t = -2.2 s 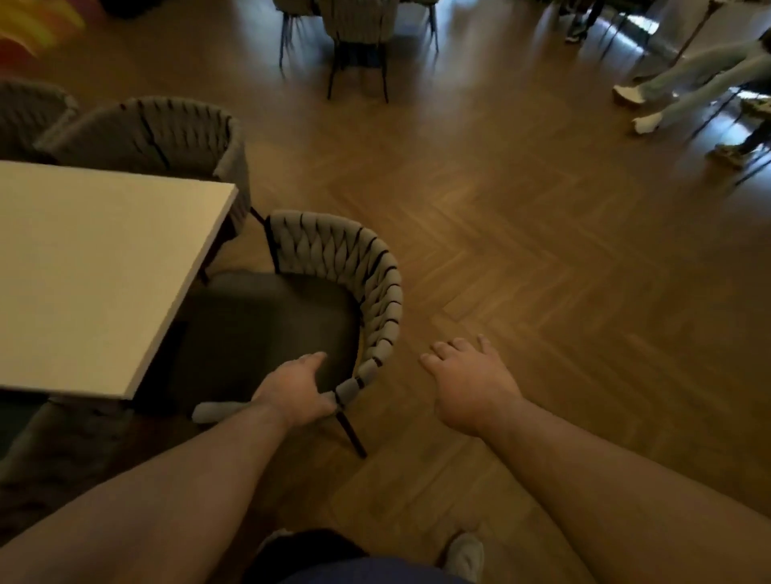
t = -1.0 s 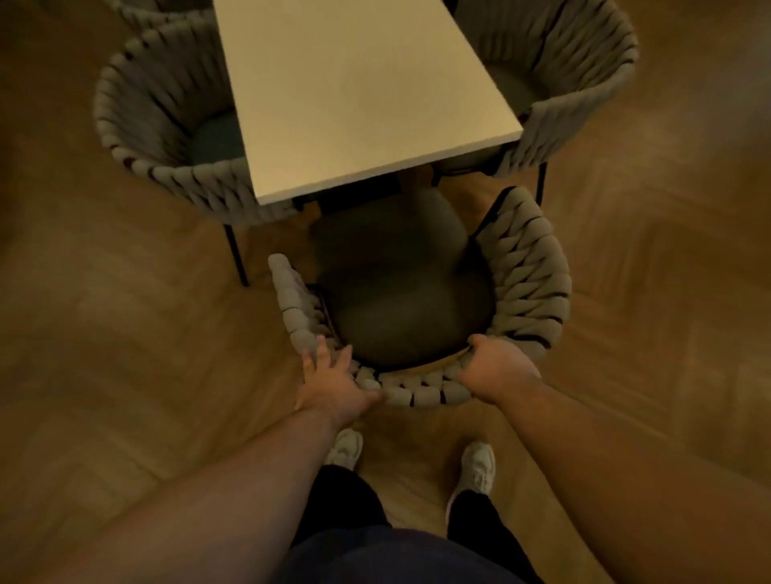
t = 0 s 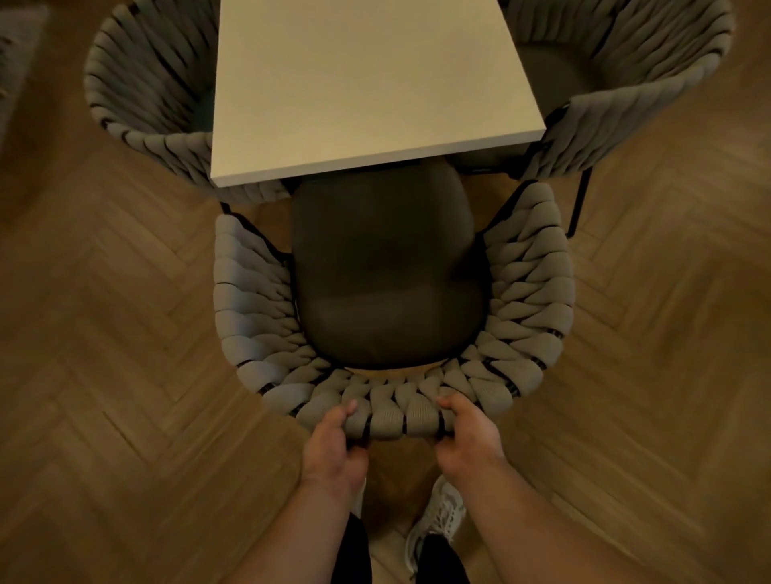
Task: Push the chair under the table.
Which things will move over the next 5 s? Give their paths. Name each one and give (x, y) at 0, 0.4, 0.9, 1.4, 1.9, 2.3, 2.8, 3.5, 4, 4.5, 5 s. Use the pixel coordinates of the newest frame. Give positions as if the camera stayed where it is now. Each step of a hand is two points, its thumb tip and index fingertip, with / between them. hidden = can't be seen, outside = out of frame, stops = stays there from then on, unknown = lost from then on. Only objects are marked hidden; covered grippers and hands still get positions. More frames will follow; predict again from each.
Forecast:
woven chair with dark gray seat: (392, 295) (395, 271) (398, 266) (396, 265) (582, 75) stops
woven chair with dark gray seat: (578, 84) (578, 84) (578, 84) (578, 84) (578, 84) (578, 84) (578, 84) (578, 84) (578, 84) (578, 84) (575, 62)
left hand: (362, 407)/(355, 400) (359, 352)/(349, 354) (363, 348)/(356, 351) (366, 342)/(360, 356) (420, 329)/(389, 266) (583, 256)/(552, 179) outside/(726, 129) (727, 49)/(705, 13) (734, 15)/outside (706, 23)/(654, 30) (702, 45)/(668, 68)
right hand: (432, 405)/(439, 393) (422, 353)/(433, 352) (429, 350)/(441, 344) (422, 346)/(432, 350) (553, 303)/(550, 313) (750, 235)/(741, 212) outside outside outside outside outside

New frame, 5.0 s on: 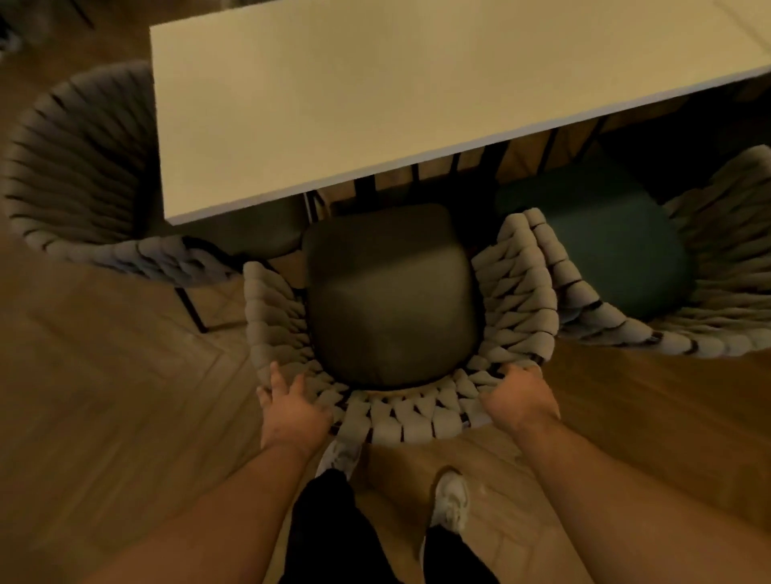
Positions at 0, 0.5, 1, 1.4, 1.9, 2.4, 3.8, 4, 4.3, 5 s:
woven chair with dark gray seat: (398, 319) (398, 323) (406, 308) (403, 286) (402, 281) (392, 270) (389, 255) (382, 258) stops
left hand: (326, 405)/(297, 366) (351, 419)/(346, 409) (364, 415)/(389, 403) (369, 364)/(369, 365) (429, 384)/(399, 343) (411, 364)/(400, 342) (401, 350)/(390, 337) (459, 348)/(444, 305) (586, 353)/(559, 310) (726, 329)/(671, 343)
right hand: (499, 384)/(508, 377) (474, 390)/(484, 389) (500, 373)/(509, 355) (490, 332)/(495, 329) (451, 360)/(455, 342) (476, 334)/(473, 329) (496, 342)/(477, 302) (557, 337)/(546, 300) (721, 325)/(718, 301) outside

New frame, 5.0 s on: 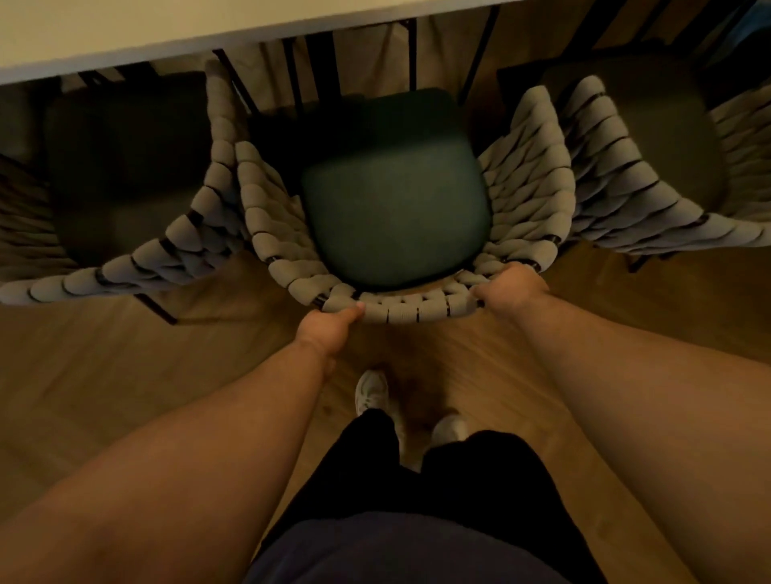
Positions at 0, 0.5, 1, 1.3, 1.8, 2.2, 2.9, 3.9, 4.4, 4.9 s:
woven chair with teal seat: (404, 211) (402, 211) (401, 195) (392, 180) (396, 178) (397, 175) (393, 153) (386, 150) (365, 152) (365, 152)
left hand: (361, 303)/(336, 313) (376, 299)/(372, 297) (366, 285)/(347, 281) (354, 261)/(345, 263) (361, 242)/(303, 196) (361, 272)/(365, 261) (360, 231)/(357, 226) (372, 247)/(377, 219) (529, 210)/(515, 171) (759, 251)/(668, 218)
right hand: (479, 277)/(481, 269) (483, 282)/(488, 279) (482, 276)/(490, 268) (465, 249)/(471, 247) (456, 225)/(489, 185) (442, 262)/(435, 254) (438, 222)/(434, 218) (461, 229)/(445, 218) (642, 245)/(642, 224) outside

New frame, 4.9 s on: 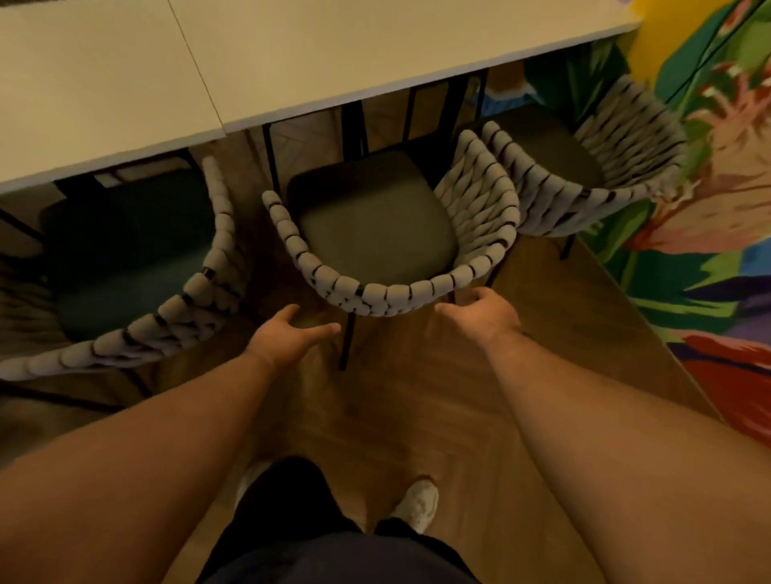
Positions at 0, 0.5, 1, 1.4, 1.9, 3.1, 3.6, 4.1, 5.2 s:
woven chair with dark gray seat: (383, 229) (384, 234) (383, 240) (385, 240) (375, 225) (363, 202) (360, 194) (358, 190) (368, 188)
left hand: (338, 323)/(296, 302) (394, 276)/(358, 287) (399, 274)/(395, 283) (401, 280)/(398, 278) (383, 267)/(379, 271) (391, 253)/(385, 247) (390, 241)/(383, 235) (384, 249)/(376, 238) (651, 176)/(573, 196)
right hand: (435, 295)/(470, 285) (458, 254)/(486, 270) (462, 257)/(467, 266) (466, 260)/(470, 258) (452, 248)/(456, 249) (435, 235)/(423, 231) (431, 220)/(421, 218) (433, 222)/(421, 210) (671, 168)/(688, 179)

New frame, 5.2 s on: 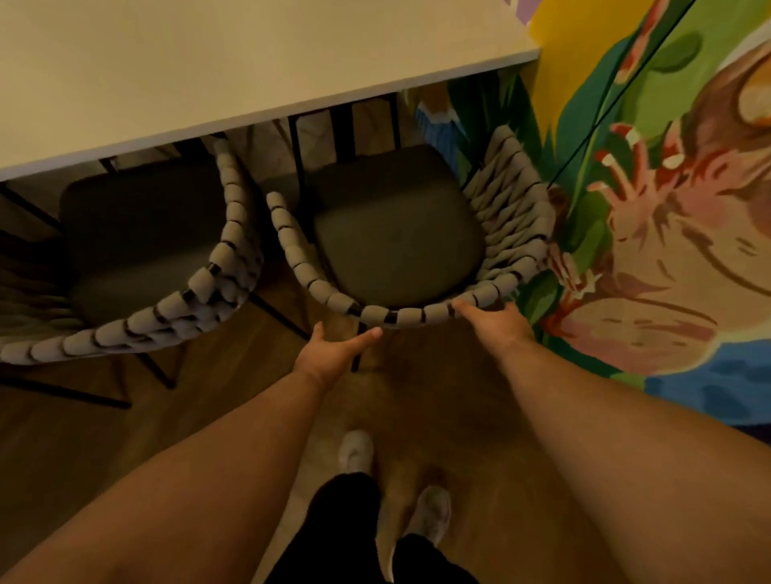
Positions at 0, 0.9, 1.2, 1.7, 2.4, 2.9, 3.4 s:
woven chair with dark gray seat: (404, 235) (404, 237) (399, 231) (396, 213) (392, 204) (386, 187) (385, 188)
left hand: (380, 326)/(325, 319) (379, 305)/(370, 302) (371, 307)/(363, 304) (356, 261)/(326, 229) (383, 281)/(378, 272) (376, 257)/(372, 250) (378, 258)/(372, 246)
right hand: (455, 297)/(508, 303) (471, 289)/(483, 285) (464, 294)/(472, 289) (453, 250)/(501, 223) (441, 262)/(440, 253) (433, 238)/(435, 227) (435, 236)/(435, 226)

